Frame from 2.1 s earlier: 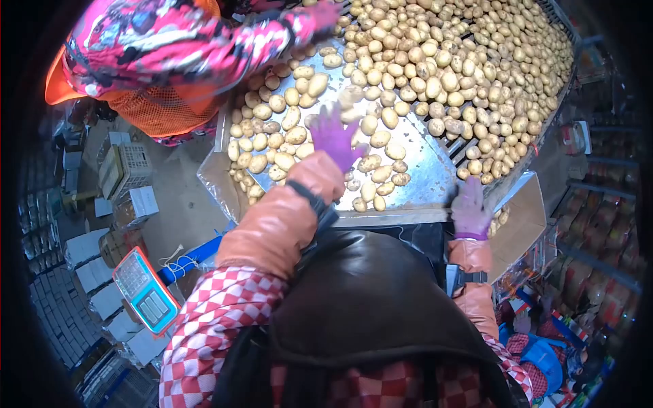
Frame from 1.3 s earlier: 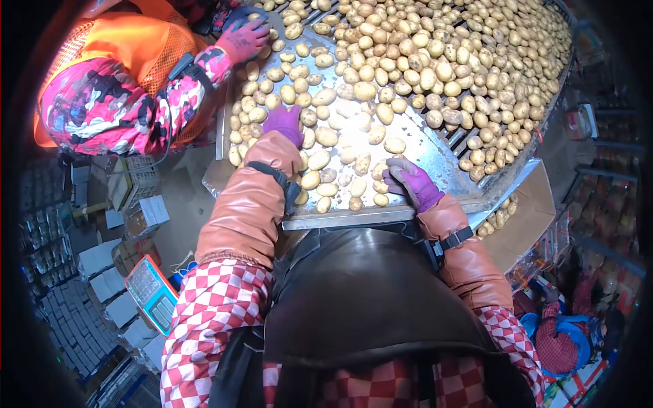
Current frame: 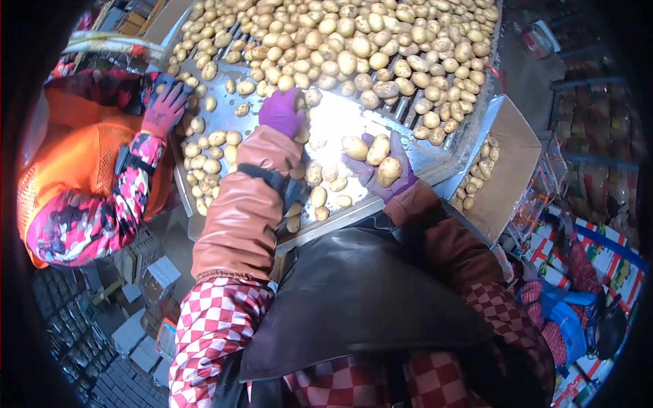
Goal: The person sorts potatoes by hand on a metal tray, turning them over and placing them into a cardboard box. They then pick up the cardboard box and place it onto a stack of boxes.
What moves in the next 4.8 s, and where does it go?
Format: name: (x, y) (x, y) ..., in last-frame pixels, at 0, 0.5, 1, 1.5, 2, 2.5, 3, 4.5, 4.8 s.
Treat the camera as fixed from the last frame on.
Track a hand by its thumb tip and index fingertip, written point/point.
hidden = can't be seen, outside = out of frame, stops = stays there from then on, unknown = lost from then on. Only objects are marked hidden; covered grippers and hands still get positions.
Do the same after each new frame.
handful of large yellow potatoes: (374, 156) (495, 177) hidden hidden hidden hidden hidden hidden hidden
round pale yellow potato: hidden (330, 153) (386, 172) (504, 173) hidden hidden hidden hidden hidden
left hand: (304, 114)/(296, 88) (311, 148)/(331, 133) (327, 154)/(325, 141) (321, 201)/(321, 182) (268, 212)/(254, 197) (214, 195)/(210, 191) (224, 194)/(220, 178) (275, 201)/(265, 183) (284, 209)/(271, 194)
right hand: (395, 129)/(360, 133) (506, 161)/(487, 152) (397, 151)/(373, 150) (507, 171)/(478, 154) (371, 135)/(363, 129) (305, 157)/(301, 129) (350, 165)/(344, 150) (377, 168)/(383, 140) (336, 189)/(345, 156)

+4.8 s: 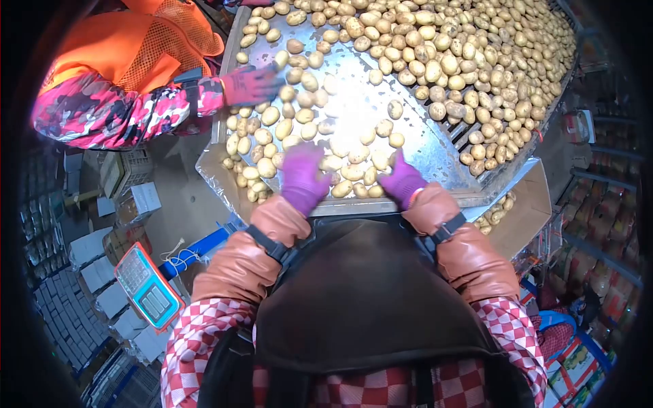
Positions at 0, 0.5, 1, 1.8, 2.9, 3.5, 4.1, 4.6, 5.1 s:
blemished brownish potato: hidden hidden (382, 127) (382, 127) (382, 127) (382, 127) (404, 147) (420, 161) (508, 203)
left hand: (330, 170)/(326, 149) (319, 120)/(318, 105) (326, 140)/(324, 120) (332, 131)/(328, 116) (292, 168)/(286, 158) (289, 124)/(283, 118) (361, 123)/(355, 113) (342, 143)/(338, 110) (326, 163)/(326, 137)
right hand: (379, 174)/(396, 148) (371, 146)/(377, 121) (418, 163)/(418, 148) (344, 178)/(343, 145) (344, 176)/(340, 157) (480, 72)/(491, 61) (390, 146)/(385, 123) (423, 156)/(413, 147) (501, 207)/(502, 194)

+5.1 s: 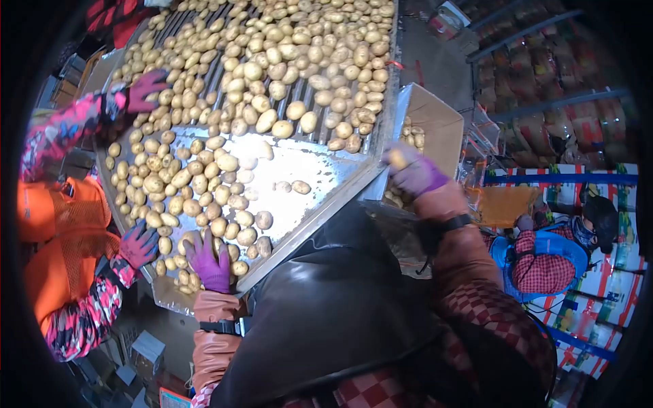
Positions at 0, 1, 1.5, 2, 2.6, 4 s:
handful of large yellow potatoes: hidden hidden hidden hidden (268, 126) (262, 205)
left hand: (224, 249)/(208, 231) (234, 256)/(218, 241) (181, 231)/(164, 224) (234, 253)/(214, 234) (205, 257)/(199, 250) (229, 209)/(227, 198)
right hand: (391, 169)/(385, 154) (296, 195)/(294, 182) (292, 201)/(286, 194) (279, 161)/(275, 146) (266, 139)/(272, 120) (266, 187)/(251, 195)

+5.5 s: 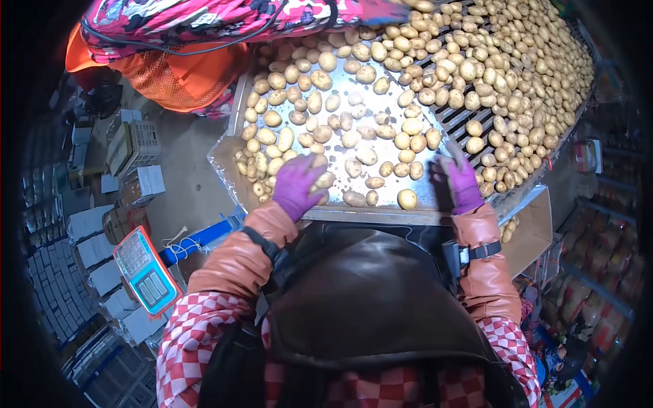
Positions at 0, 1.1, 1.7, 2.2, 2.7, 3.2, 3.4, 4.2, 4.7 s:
spotted yellow potato: hidden (420, 168) (440, 181) (526, 298) hidden hidden hidden hidden hidden
left hand: (324, 190)/(324, 169) (363, 76)/(356, 66) (380, 191)/(392, 165) (381, 187)/(396, 168) (335, 182)/(330, 158) (394, 192)/(411, 164) (398, 162)/(418, 146) (348, 171)/(357, 146) (330, 187)/(331, 164)
right hand: (442, 159)/(444, 144) (408, 171)/(417, 145) (449, 175)/(442, 159) (531, 300)/(528, 282) (483, 201)/(471, 188) (447, 197)/(455, 184) (451, 195)/(459, 185) (446, 193)/(456, 181) (443, 193)/(453, 178)

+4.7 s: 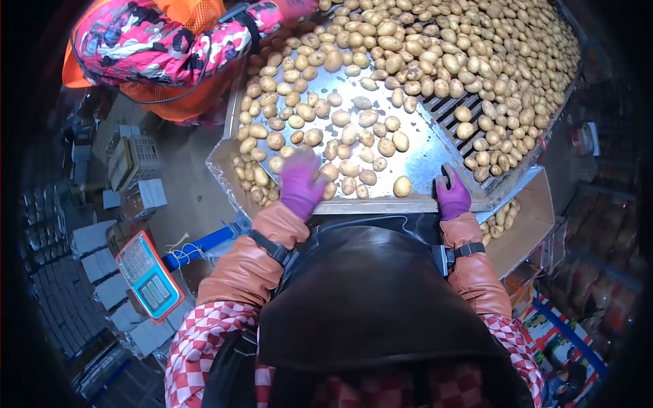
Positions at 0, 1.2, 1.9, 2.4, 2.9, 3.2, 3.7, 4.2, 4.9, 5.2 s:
oval yellow potato: hidden hidden hidden hidden hidden hidden hidden hidden (429, 112) (406, 115)
left hand: (324, 180)/(323, 158) (350, 124)/(347, 114) (394, 123)/(398, 108) (390, 138)/(404, 119) (371, 159)/(386, 140) (392, 131)/(400, 114) (311, 159)/(313, 137) (336, 176)/(338, 150) (322, 163)/(320, 138) (341, 189)/(348, 167)
right hand: (437, 180)/(446, 164) (401, 151)/(396, 135) (436, 159)/(419, 147) (452, 167)/(436, 165) (485, 307)/(481, 300) (486, 298)/(484, 287) (458, 218)/(460, 194) (423, 165)/(421, 153) (389, 173)/(386, 163) (403, 124)/(403, 101)

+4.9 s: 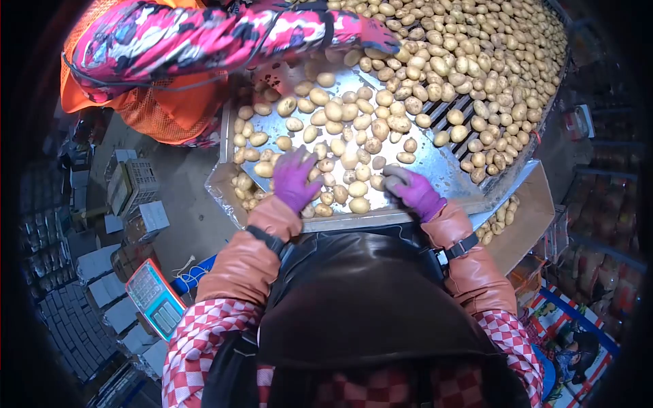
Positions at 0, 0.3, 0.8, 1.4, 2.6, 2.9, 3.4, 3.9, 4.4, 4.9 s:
oval yellow potato: (422, 120) (399, 125) (488, 188) hidden hidden hidden hidden hidden hidden hidden
left hand: (320, 180)/(317, 156) (342, 205)/(346, 183) (330, 151)/(327, 143) (284, 149)/(279, 137) (396, 142)/(401, 121) (389, 131)/(387, 110) (378, 172)/(381, 149) (154, 123)/(137, 120) (359, 221)/(368, 192) (360, 222)/(367, 186)
right hand: (388, 184)/(384, 175) (398, 134)/(395, 111) (497, 196)/(475, 187) (431, 173)/(431, 162) (498, 229)/(496, 226) (482, 217)/(468, 204) (475, 215)/(464, 203) (496, 240)/(485, 224) (522, 288)/(524, 284) (526, 312)/(524, 309)

